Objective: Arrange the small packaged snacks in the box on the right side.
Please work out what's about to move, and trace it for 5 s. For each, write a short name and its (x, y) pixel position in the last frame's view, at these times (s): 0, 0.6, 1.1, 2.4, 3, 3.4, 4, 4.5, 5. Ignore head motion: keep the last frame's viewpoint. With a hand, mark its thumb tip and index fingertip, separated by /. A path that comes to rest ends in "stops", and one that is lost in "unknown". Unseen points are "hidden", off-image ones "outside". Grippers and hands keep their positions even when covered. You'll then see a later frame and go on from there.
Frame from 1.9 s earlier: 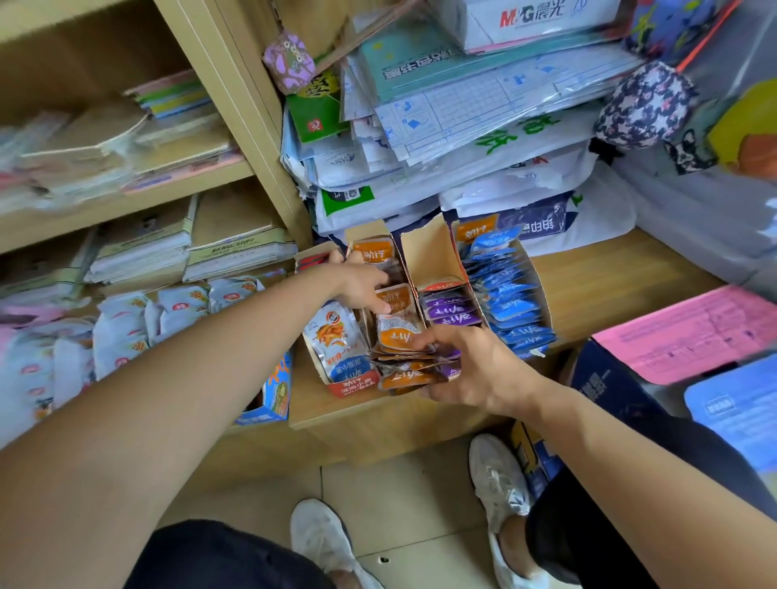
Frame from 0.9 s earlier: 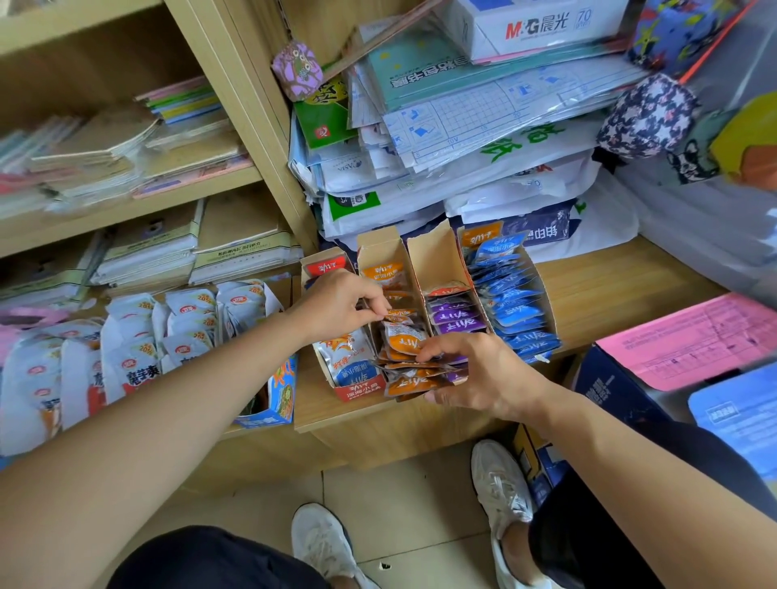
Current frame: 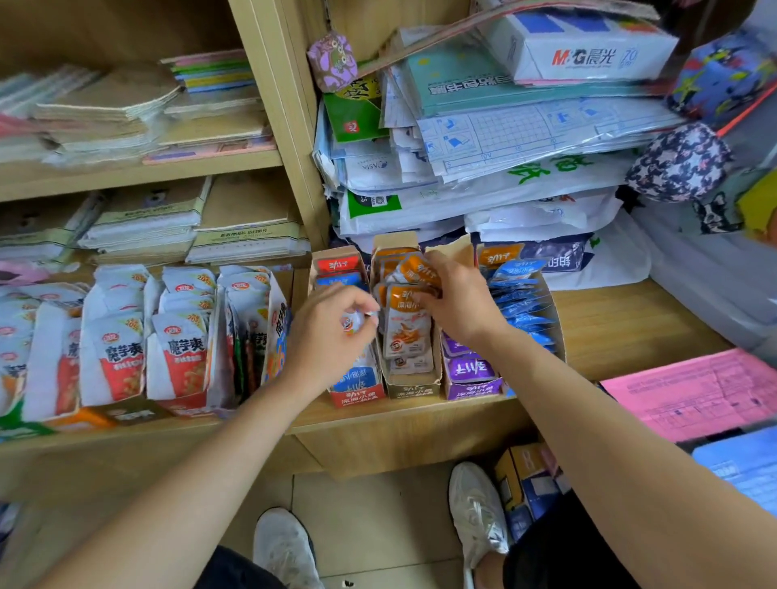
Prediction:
red and white snack packet: hidden hidden hidden (423, 275) (391, 252) (382, 222) (343, 263) (332, 275) (332, 275)
left hand: (371, 318)/(375, 310) (398, 335)/(398, 324) (464, 311)/(460, 302) (338, 273)/(351, 243) (341, 357)/(336, 330) (352, 342)/(339, 280) (348, 344)/(334, 297) (335, 315)/(310, 281) (320, 311)/(314, 281)
right hand: (417, 294)/(418, 261) (513, 274)/(504, 247) (499, 309)/(512, 262) (437, 269)/(437, 272) (411, 252)/(412, 254) (401, 233)/(404, 234) (366, 260)/(369, 257) (368, 257)/(363, 251) (363, 307)/(355, 284)

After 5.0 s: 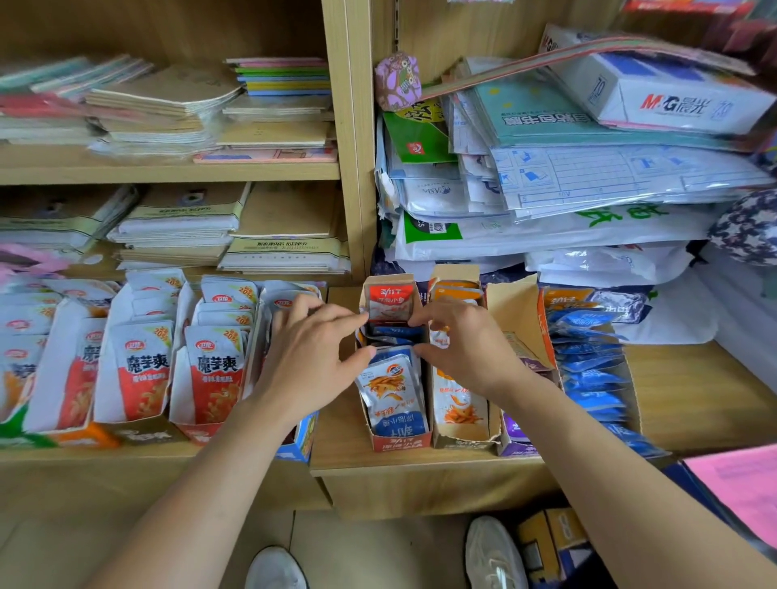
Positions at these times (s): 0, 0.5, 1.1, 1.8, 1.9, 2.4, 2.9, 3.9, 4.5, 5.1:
blue and white snack packet: (393, 334) (401, 331) (402, 329) (514, 259) (577, 258) (715, 329) (687, 344) (687, 354) (676, 360) (670, 355)
blue and white snack packet: hidden hidden hidden hidden hidden hidden (405, 326) (570, 331) (609, 366) (600, 360)
left hand: (374, 343)/(366, 308) (380, 376)/(391, 335) (382, 333)/(376, 300) (398, 334)/(398, 314) (399, 330)/(401, 328) (405, 322)/(407, 327) (393, 306)/(396, 308) (535, 328)/(533, 298) (586, 364)/(603, 346) (584, 324)/(569, 284)
right hand: (418, 342)/(411, 315) (427, 334)/(416, 316) (435, 304)/(421, 299) (533, 268)/(534, 265) (596, 268)/(599, 265) (733, 340)/(744, 334) (693, 359)/(695, 350) (721, 368)/(715, 364) (693, 370)/(684, 376) (695, 366)/(685, 366)

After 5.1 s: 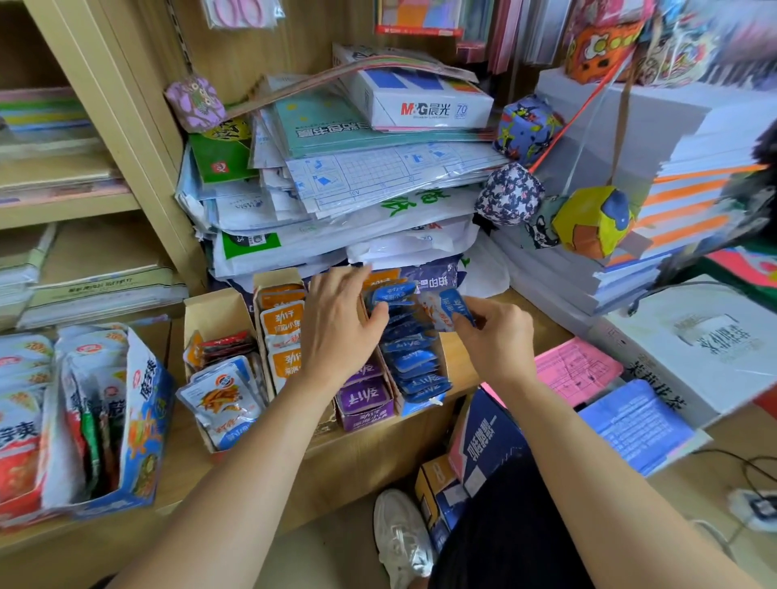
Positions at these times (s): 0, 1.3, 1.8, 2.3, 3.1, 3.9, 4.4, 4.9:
blue and white snack packet: (446, 308) (402, 309) hidden hidden hidden hidden hidden hidden
blue and white snack packet: hidden hidden (382, 271) (337, 266) (376, 322) (390, 311) (414, 312) hidden
pair of orange and white snack packets: (382, 278) (382, 278) hidden hidden (346, 290) (309, 286) (310, 294) (261, 290)
left hand: (380, 299)/(366, 268) (382, 294)/(366, 261) (365, 253)/(364, 255) (299, 263)/(297, 260) (333, 300)/(341, 297) (280, 282)/(280, 281) (283, 290)/(283, 289) (244, 279)/(237, 272)
right hand: (464, 312)/(461, 314) (389, 333)/(395, 301) (390, 333)/(400, 309) (386, 326)/(401, 283) (396, 318)/(393, 280) (404, 301)/(389, 293) (409, 308)/(415, 283) (375, 319)/(371, 282)

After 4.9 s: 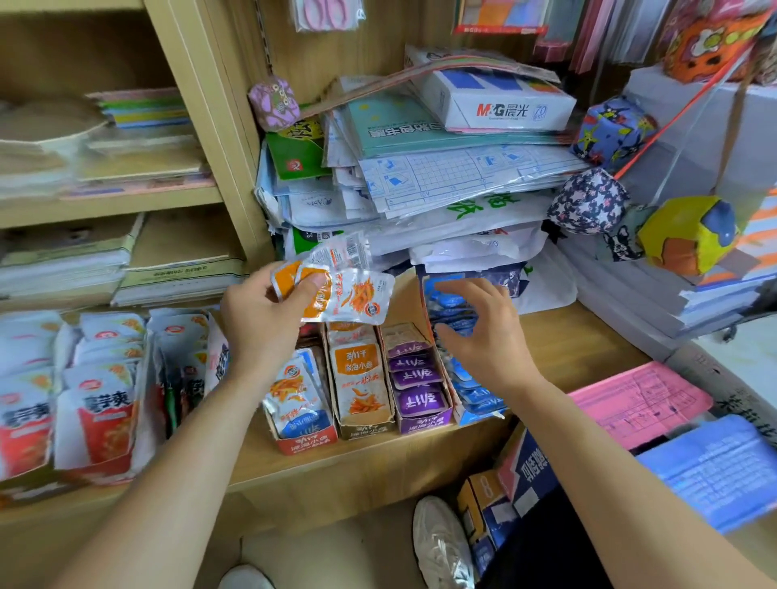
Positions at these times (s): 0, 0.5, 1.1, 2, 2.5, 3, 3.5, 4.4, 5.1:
pair of orange and white snack packets: (334, 287) (344, 356) (359, 383) (352, 387) (348, 391) (348, 391) (348, 391) hidden hidden
blue and white snack packet: (295, 398) (295, 398) (295, 398) (273, 411) (331, 321) (456, 284) (446, 310) hidden hidden
left hand: (318, 275)/(312, 268) (351, 341)/(333, 339) (285, 353)/(292, 317) (260, 409)/(258, 399) (274, 355)/(269, 307) (289, 384)/(291, 353) (281, 378)/(281, 340) (246, 338)/(252, 334) (259, 357)/(258, 343)
right hand: (440, 323)/(438, 286) (402, 335)/(398, 301) (358, 349)/(374, 314) (306, 390)/(289, 370) (357, 305)/(364, 323) (478, 278)/(472, 273) (448, 331)/(465, 289) (293, 394)/(293, 348) (322, 328)/(317, 331)

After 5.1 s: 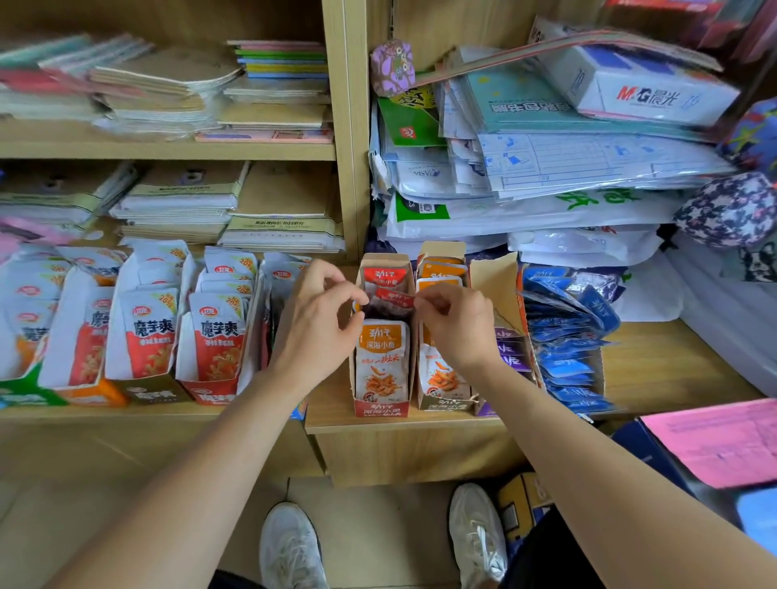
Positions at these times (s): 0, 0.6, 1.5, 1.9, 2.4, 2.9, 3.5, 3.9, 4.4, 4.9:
red cardboard snack box: (384, 340) (384, 340) (384, 340) (384, 340) (384, 340) (384, 340) (384, 340) (351, 331) stops
small stack of orange snack packets: (381, 361) (379, 371) (375, 346) (442, 335) (449, 352) hidden hidden hidden hidden hidden
orange and white snack packet: hidden hidden hidden hidden hidden hidden hidden (337, 246) (442, 289) (434, 327)
bunch of purple and white snack packets: hidden hidden hidden hidden (384, 361) (384, 361) (384, 361) (384, 361) (384, 361) (349, 360)
left hand: (360, 314)/(361, 300) (378, 357)/(380, 338) (359, 329)/(366, 305) (429, 319)/(430, 299) (375, 330)/(384, 320) (360, 321)/(358, 279) (362, 305)/(349, 286) (332, 255)/(331, 237) (388, 274)/(387, 253) (356, 327)/(363, 314)
right hand: (422, 298)/(416, 299) (418, 306)/(405, 261) (438, 337)/(415, 311) (462, 343)/(458, 312) (454, 337)/(465, 306) (392, 346)/(392, 316) (381, 353)/(384, 311) (400, 313)/(400, 298) (455, 284)/(457, 270) (429, 310)/(427, 309)

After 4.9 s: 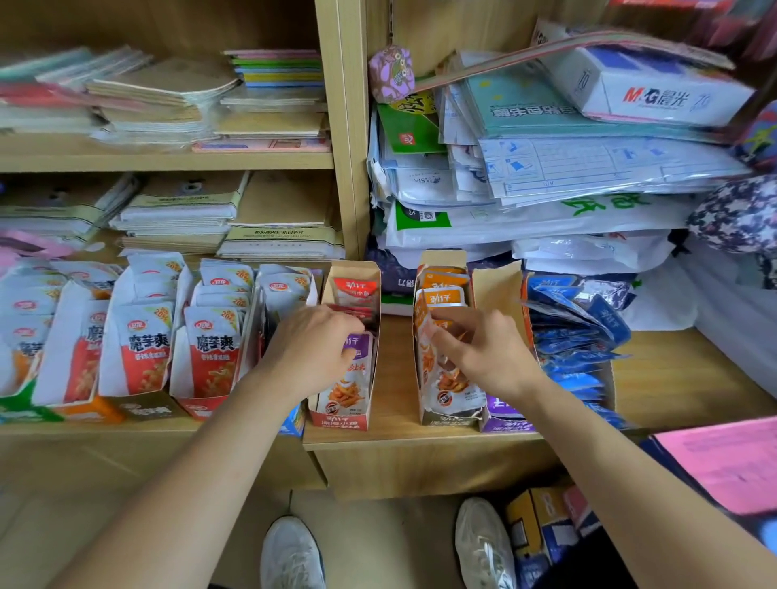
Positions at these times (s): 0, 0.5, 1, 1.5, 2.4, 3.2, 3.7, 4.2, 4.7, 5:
red cardboard snack box: (347, 349) (347, 349) (347, 349) (347, 349) (347, 349) (347, 349) (347, 349) (359, 356) (409, 350) (401, 352)
orange and white snack packet: (435, 340) (432, 348) (454, 372) stops
bunch of purple and white snack packets: (347, 374) (340, 380) (324, 357) (398, 308) (505, 276) (618, 242) (531, 284) (514, 312) (516, 311) (499, 319)
purple and white snack packet: hidden hidden hidden hidden (425, 293) (508, 333) (506, 337) hidden hidden hidden
left hand: (354, 340)/(362, 326) (347, 381)/(357, 352) (326, 354)/(320, 330) (367, 303)/(361, 260) (420, 277)/(417, 263) (511, 327)/(513, 312) (381, 317)/(394, 294) (353, 388)/(369, 339) (401, 353)/(417, 321) (389, 374)/(411, 321)
right hand: (429, 323)/(427, 322) (409, 341)/(420, 297) (360, 373)/(360, 327) (410, 326)/(407, 315) (510, 276)/(506, 262) (624, 248)/(626, 246) (533, 283)/(540, 284) (515, 309)/(517, 303) (523, 313)/(525, 306) (507, 325)/(497, 308)

